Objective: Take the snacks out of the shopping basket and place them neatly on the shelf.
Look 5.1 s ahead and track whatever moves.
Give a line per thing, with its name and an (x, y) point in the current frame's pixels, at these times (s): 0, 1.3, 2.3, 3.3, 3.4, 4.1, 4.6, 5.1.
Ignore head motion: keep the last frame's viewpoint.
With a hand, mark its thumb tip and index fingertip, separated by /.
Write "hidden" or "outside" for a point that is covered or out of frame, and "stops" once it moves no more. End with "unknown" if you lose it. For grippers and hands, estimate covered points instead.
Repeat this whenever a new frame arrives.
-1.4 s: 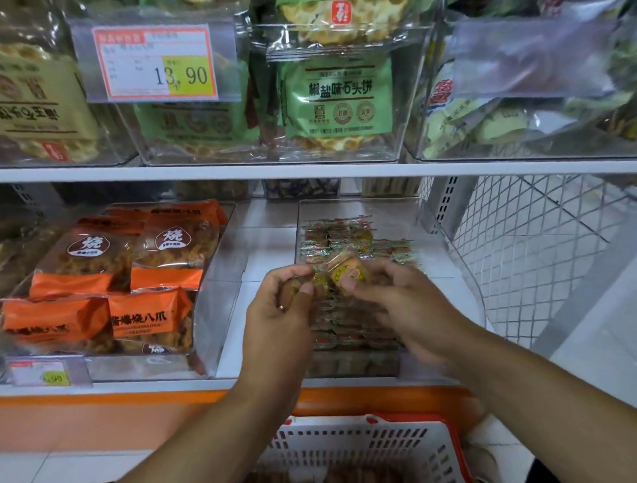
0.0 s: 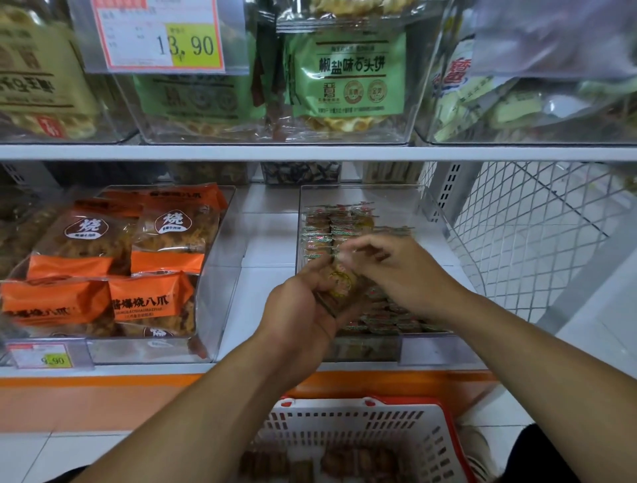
bunch of small wrapped yellow-label snacks: (339, 282) (370, 229) (366, 227) stops
bunch of small wrapped yellow-label snacks: hidden hidden outside outside outside outside (327, 361) (325, 286)
left hand: (333, 286)/(340, 256) (391, 298)/(365, 265) (376, 322)/(378, 323) unknown
right hand: (338, 255)/(336, 252) (380, 227)/(368, 212) (397, 229)/(379, 209) unknown

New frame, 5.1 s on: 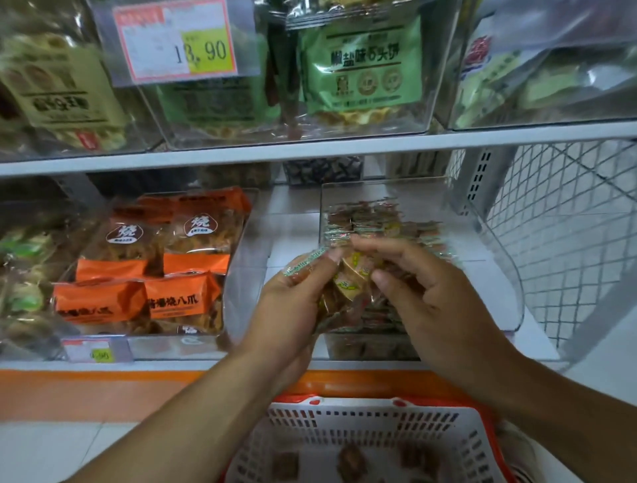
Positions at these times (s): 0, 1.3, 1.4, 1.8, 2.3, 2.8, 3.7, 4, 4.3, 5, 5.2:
bunch of small wrapped yellow-label snacks: (344, 282) (368, 288) (368, 292) (366, 288) (352, 294) (368, 271) (371, 273) (370, 268) (380, 267) (424, 256) (406, 253)
left hand: (340, 251)/(354, 251) (378, 257)/(381, 266) (379, 261)/(381, 265) (357, 241)/(380, 271) (320, 237)/(358, 247) (347, 263)/(355, 229) (348, 275)/(341, 222) (343, 268)/(347, 228) (344, 242)/(319, 220) (390, 299)/(396, 273) (392, 300)/(392, 275)
right hand: (371, 272)/(353, 240) (407, 238)/(406, 204) (406, 241)/(396, 204) (414, 230)/(402, 189) (356, 306)/(352, 267) (389, 281)/(386, 265) (403, 304)/(375, 271) (385, 284)/(363, 262) (403, 292)/(382, 251) (436, 265)/(422, 234) (413, 265)/(405, 227)

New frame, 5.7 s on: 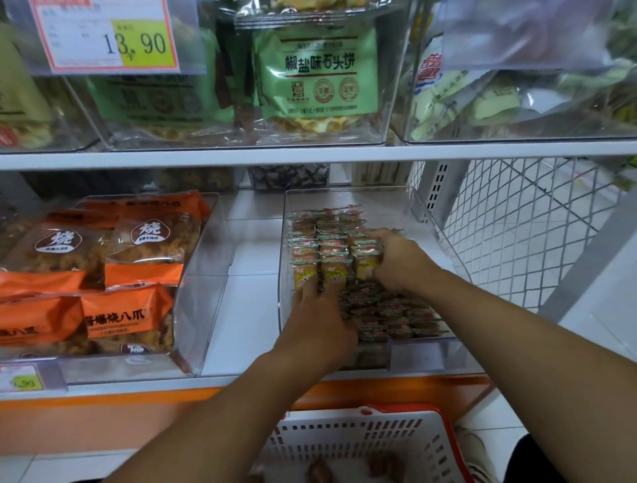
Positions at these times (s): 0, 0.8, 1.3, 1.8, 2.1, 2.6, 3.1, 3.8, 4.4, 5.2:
bunch of small wrapped yellow-label snacks: hidden hidden hidden outside outside outside outside outside (334, 337) (330, 295)
left hand: (352, 317)/(348, 276) (356, 319)/(344, 280) (362, 316)/(334, 283) (362, 312)/(348, 292) outside/(302, 477) outside outside outside/(351, 479) (322, 316)/(353, 293) (314, 288)/(316, 257)
right hand: (366, 273)/(368, 228) (360, 278)/(356, 233) (360, 276)/(349, 249) (370, 249)/(348, 230) (340, 395)/(331, 408) outside outside outside (350, 336)/(314, 302) (366, 287)/(356, 268)

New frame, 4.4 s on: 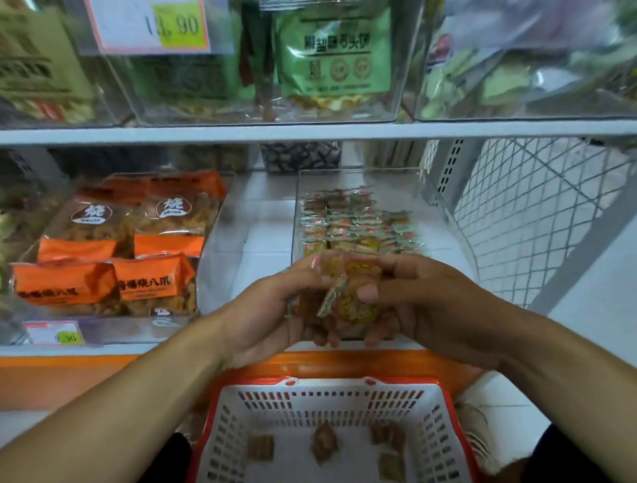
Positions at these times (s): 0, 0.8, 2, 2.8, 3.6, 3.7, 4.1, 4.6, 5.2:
bunch of small wrapped yellow-label snacks: (343, 291) (340, 261) (351, 243) (366, 237) (380, 228) (374, 238) (360, 259) (365, 268) (366, 283)
left hand: (332, 282)/(362, 263) (325, 259)/(327, 231) (320, 251)/(319, 210) (348, 269)/(358, 199) (317, 243)/(322, 216) (327, 238)/(322, 215) (315, 237)/(342, 247) (326, 245)/(343, 238) (343, 248)/(379, 268)
right hand: (357, 297)/(326, 269) (373, 258)/(364, 242) (386, 244)/(366, 243) (379, 232)/(343, 231) (397, 220)/(373, 218) (386, 231)/(363, 231) (381, 264)/(354, 238) (386, 297)/(371, 243) (358, 320)/(356, 255)

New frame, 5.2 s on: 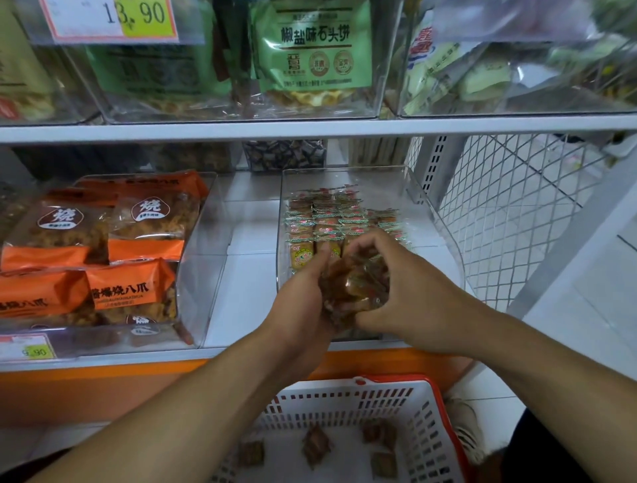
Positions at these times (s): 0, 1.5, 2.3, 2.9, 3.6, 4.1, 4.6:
bunch of small wrapped yellow-label snacks: (353, 284) (378, 205) (373, 208) stops
bunch of small wrapped yellow-label snacks: (316, 445) (316, 445) (316, 445) (316, 445) (316, 445) (314, 446) (311, 468)
left hand: (329, 248)/(366, 267) (360, 277)/(357, 246) (359, 277)/(353, 244) (355, 269)/(357, 263) outside/(271, 435) outside/(282, 451) (311, 430)/(311, 441)
right hand: (345, 322)/(342, 255) (369, 214)/(379, 185) (376, 207)/(371, 184) (389, 200)/(376, 166) (376, 454)/(363, 430) (358, 473)/(348, 444) (306, 471)/(298, 452)

